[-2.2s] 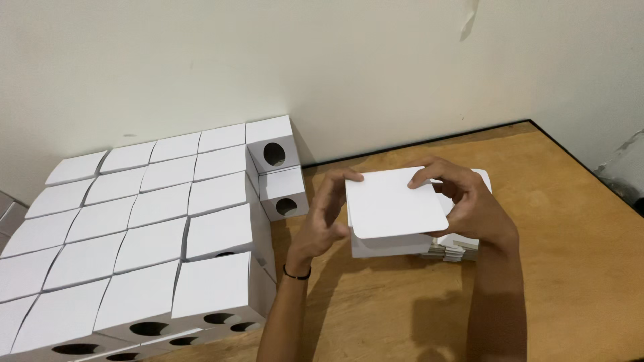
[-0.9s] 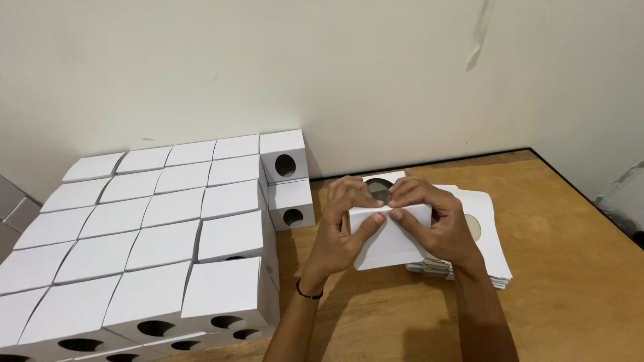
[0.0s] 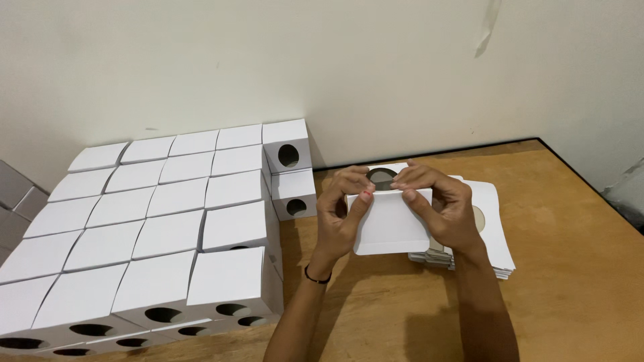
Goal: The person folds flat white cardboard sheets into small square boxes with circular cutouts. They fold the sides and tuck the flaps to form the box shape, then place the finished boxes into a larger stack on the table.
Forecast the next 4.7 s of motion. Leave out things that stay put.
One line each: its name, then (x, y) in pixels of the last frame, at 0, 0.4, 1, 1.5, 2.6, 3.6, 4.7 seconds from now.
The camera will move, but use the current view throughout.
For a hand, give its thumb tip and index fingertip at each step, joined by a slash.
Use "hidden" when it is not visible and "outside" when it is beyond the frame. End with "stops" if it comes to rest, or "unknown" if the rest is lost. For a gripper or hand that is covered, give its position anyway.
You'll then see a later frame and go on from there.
white cardboard box with round cutout: (389, 209) (383, 209) (386, 212) (405, 199) (395, 203) stops
left hand: (369, 192)/(372, 194) (348, 182)/(357, 191) (346, 182)/(359, 190) (393, 235)/(367, 158) (383, 204)/(374, 172) (371, 193)/(373, 181) (359, 191)/(369, 178)
right hand: (403, 192)/(401, 191) (401, 193)/(390, 181) (415, 186)/(417, 189) (439, 170)/(428, 168) (411, 207)/(399, 182) (400, 197)/(394, 182) (406, 194)/(401, 179)

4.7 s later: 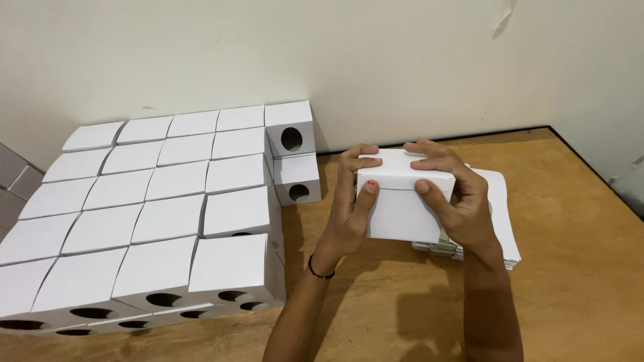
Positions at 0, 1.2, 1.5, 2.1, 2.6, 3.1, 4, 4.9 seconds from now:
white cardboard box with round cutout: (402, 194) (402, 197) (395, 199) (399, 205) (402, 207) (403, 208) (403, 206) (398, 192)
left hand: (370, 181)/(380, 167) (394, 195)/(391, 183) (385, 196)/(381, 188) (390, 190)/(383, 182) (396, 192)/(396, 191) (391, 193)/(382, 193) (395, 212)/(372, 143) (375, 187)/(370, 157)
right hand: (419, 184)/(413, 169) (393, 199)/(398, 184) (402, 199)/(399, 187) (403, 202)/(400, 183) (397, 200)/(399, 190) (405, 201)/(403, 194) (430, 189)/(425, 169) (419, 200)/(420, 148)

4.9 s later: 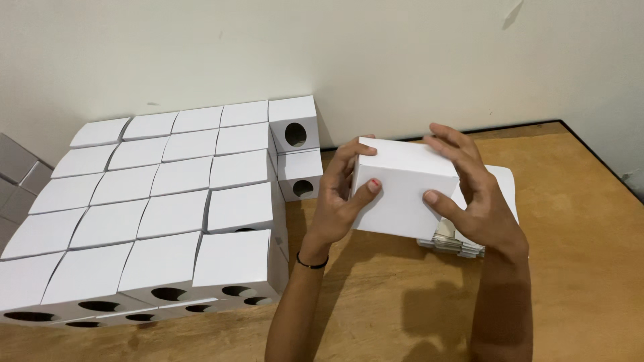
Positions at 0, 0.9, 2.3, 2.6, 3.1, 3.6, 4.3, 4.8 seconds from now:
white cardboard box with round cutout: (402, 188) (384, 171) (310, 142) (301, 147) (298, 146) stops
left hand: (379, 182)/(374, 152) (388, 210)/(358, 135) (307, 180)/(293, 183) (292, 184)/(286, 191) (291, 180)/(285, 181) (293, 179)/(286, 179) (292, 176)/(285, 177) (303, 172)/(291, 177)
right hand: (424, 196)/(426, 142) (421, 190)/(437, 127) (321, 153)/(336, 142) (313, 158)/(326, 149) (309, 159)/(323, 154) (303, 167)/(322, 151) (301, 176)/(317, 149) (317, 186)/(334, 143)

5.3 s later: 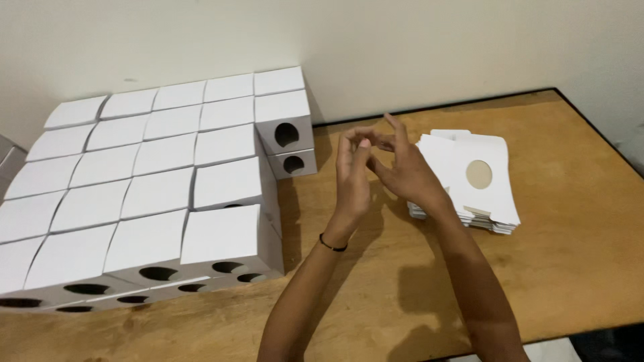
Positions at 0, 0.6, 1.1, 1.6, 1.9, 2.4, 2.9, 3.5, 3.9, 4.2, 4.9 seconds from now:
white cardboard box blank with round cutout: (467, 176) (467, 176) (470, 177) (479, 154) (482, 132) (438, 89) (416, 118) (420, 149) (421, 117) (409, 125) (405, 137)
left hand: (365, 141)/(372, 131) (465, 162)/(460, 154) (458, 180)/(436, 152) (464, 161)/(420, 129) (425, 133)/(425, 119) (372, 141)/(376, 123) (387, 185)/(407, 145) (380, 184)/(354, 99) (352, 147)/(356, 150) (325, 141)/(341, 159) (310, 144)/(334, 161)
right hand: (367, 158)/(384, 113) (493, 174)/(520, 170) (495, 183)/(511, 178) (524, 154)/(523, 148) (538, 130)/(527, 125) (422, 136)/(473, 79) (371, 209)/(407, 109) (403, 218)/(418, 139) (416, 147)/(448, 128) (419, 148)/(450, 135) (443, 139)/(453, 125)

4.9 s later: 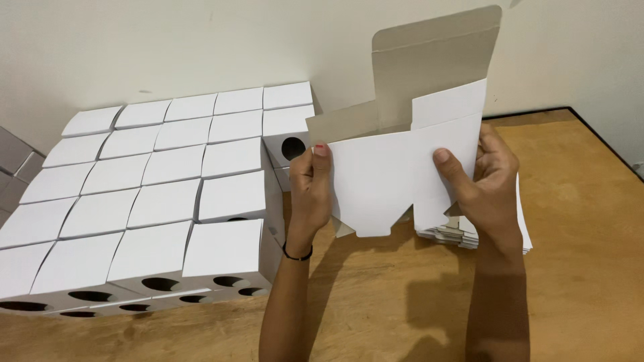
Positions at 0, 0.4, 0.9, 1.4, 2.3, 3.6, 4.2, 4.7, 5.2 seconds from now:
white cardboard box blank with round cutout: (404, 146) (403, 150) (437, 136) (454, 142) (412, 158) (371, 132) (362, 157) (355, 169) (383, 142)
left hand: (312, 150)/(336, 167) (307, 145)/(330, 166) (346, 160)/(331, 189) (353, 164)/(339, 192) (383, 160)/(318, 112) (380, 156)/(320, 103) (326, 138)/(325, 146) (324, 126)/(341, 128) (352, 149)/(331, 107)
right hand: (439, 148)/(450, 135) (438, 152)/(447, 142) (505, 130)/(489, 119) (541, 127)/(526, 154) (461, 146)/(463, 167) (427, 151)/(421, 169) (442, 200)/(399, 146) (384, 244)/(382, 155) (388, 191)/(408, 125)

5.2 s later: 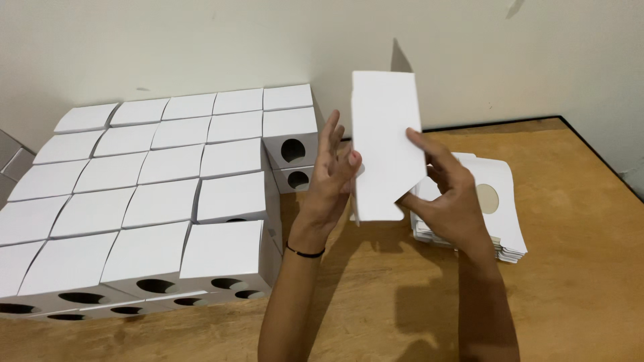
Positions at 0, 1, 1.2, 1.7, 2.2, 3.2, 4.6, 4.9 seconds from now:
white cardboard box blank with round cutout: (387, 146) (432, 115) (438, 117) (420, 122) (409, 133) (409, 125) (402, 163) (409, 162)
left hand: (359, 152)/(336, 110) (395, 169)/(378, 116) (416, 179)/(386, 126) (378, 163)/(324, 127) (370, 158)/(326, 112) (382, 161)/(346, 130) (386, 165)/(375, 175) (382, 164)/(375, 171)
right hand: (391, 195)/(413, 130) (476, 139)/(483, 118) (473, 145)/(477, 126) (451, 150)/(445, 136) (419, 152)/(419, 143) (405, 159)/(401, 186) (414, 159)/(415, 167) (426, 169)/(423, 173)

